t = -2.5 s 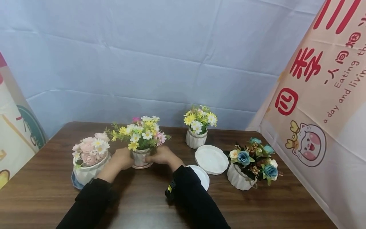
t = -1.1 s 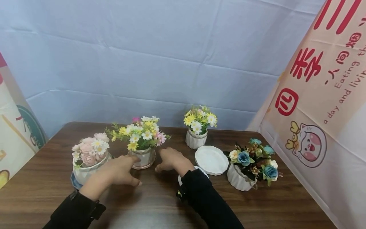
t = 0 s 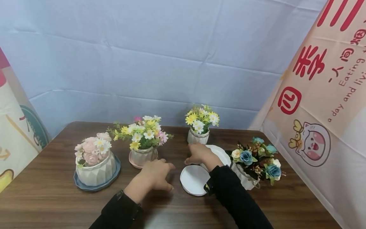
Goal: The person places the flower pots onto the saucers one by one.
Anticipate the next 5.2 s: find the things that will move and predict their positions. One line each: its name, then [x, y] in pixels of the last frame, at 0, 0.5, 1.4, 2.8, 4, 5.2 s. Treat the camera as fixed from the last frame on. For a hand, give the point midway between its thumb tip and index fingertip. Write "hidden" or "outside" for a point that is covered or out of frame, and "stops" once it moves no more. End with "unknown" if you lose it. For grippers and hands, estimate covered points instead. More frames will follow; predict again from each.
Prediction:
small white saucer: [196, 180] [196, 180] [195, 180] [193, 178] [178, 167] [177, 166]
left hand: [177, 178] [183, 176] [185, 177] [184, 174] [169, 166] [167, 168]
right hand: [190, 155] [193, 155] [206, 138] [203, 136] [205, 137] [206, 132]

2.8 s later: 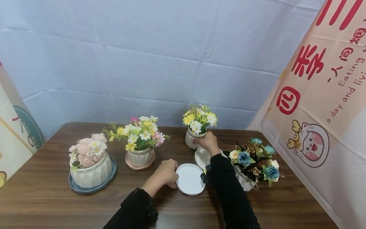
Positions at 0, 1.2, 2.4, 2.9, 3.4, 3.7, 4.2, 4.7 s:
small white saucer: [190, 179] [175, 168] stops
white pot of yellow and white daisies: [198, 127] [198, 127] [198, 127] [199, 123] [198, 126] [191, 130] [185, 136] [181, 142]
left hand: [181, 175] [166, 167] [164, 169] stops
right hand: [201, 136] [203, 137] [204, 133] [205, 129] [204, 132] [200, 136] [192, 142] [189, 149]

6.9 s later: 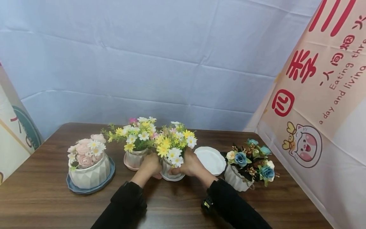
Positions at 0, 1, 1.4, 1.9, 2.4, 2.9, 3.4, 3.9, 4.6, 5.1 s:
small white saucer: [173, 170] [175, 159] [175, 157] stops
white pot of yellow and white daisies: [174, 149] [176, 140] stops
left hand: [163, 164] [168, 154] [169, 157] [169, 157] [168, 153] [169, 159] [169, 172] [173, 175] [191, 181] [196, 173]
right hand: [183, 158] [182, 149] [180, 148] [181, 145] [183, 146] [182, 152] [189, 158] [191, 160] [205, 175] [221, 188]

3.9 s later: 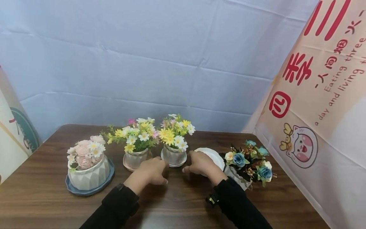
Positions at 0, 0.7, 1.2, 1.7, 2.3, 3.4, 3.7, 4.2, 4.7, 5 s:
white pot of blue roses: [245, 166] [245, 166] [245, 166] [245, 166] [244, 166] [243, 165] [243, 165] [243, 164] [246, 159] [241, 156]
left hand: [172, 176] [190, 181] [195, 174] [196, 169] [196, 168] [199, 168] stops
right hand: [190, 161] [204, 176] [220, 189] [243, 196] [249, 181] [242, 169] [242, 169] [243, 166] [245, 161] [240, 158]

